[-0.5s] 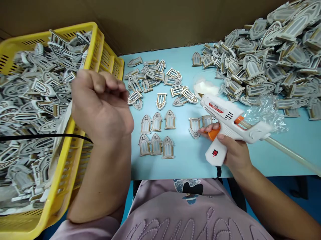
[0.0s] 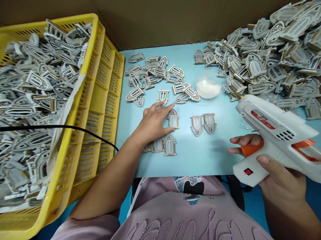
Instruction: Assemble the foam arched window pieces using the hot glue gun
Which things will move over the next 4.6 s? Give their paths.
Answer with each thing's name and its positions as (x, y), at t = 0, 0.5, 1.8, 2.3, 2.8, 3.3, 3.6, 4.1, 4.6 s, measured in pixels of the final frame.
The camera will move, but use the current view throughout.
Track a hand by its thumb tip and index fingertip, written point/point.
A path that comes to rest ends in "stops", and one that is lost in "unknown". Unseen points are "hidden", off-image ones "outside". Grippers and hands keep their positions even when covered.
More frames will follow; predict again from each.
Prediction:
white hot glue gun: (278, 137) (230, 165) hidden (226, 160) (206, 170) (274, 137) (255, 140) (243, 145) (235, 159)
foam arched window piece: (174, 119) (185, 136) (184, 137) (184, 136) (184, 135) (186, 139) (188, 141) (189, 138) (188, 138)
left hand: (174, 130)/(175, 106) (187, 152)/(183, 124) (187, 148)/(184, 126) (187, 148)/(184, 126) (186, 147)/(184, 126) (189, 153)/(187, 122) (188, 146)/(189, 125) (184, 149)/(189, 127) (187, 156)/(183, 125)
right hand: (257, 153)/(253, 143) (219, 175)/(215, 166) unknown

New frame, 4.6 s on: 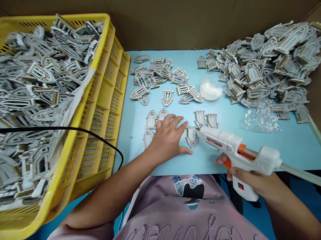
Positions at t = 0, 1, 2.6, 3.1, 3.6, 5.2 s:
white hot glue gun: (240, 155) (230, 154) (285, 151) (279, 142) (236, 155) (226, 162)
foam arched window piece: (192, 136) (191, 136) (192, 137) (197, 118) stops
foam arched window piece: hidden hidden hidden (173, 146) (176, 143) (188, 140)
left hand: (191, 154)/(188, 124) (193, 147)/(190, 127) (193, 148)/(190, 128) (198, 128)/(193, 109) (175, 156)/(176, 133) (188, 151)/(185, 130)
right hand: (229, 165)/(222, 154) (221, 164)/(218, 162) (259, 158)/(264, 156) (261, 151)/(260, 148) (227, 170)/(220, 157) (216, 172)/(217, 169)

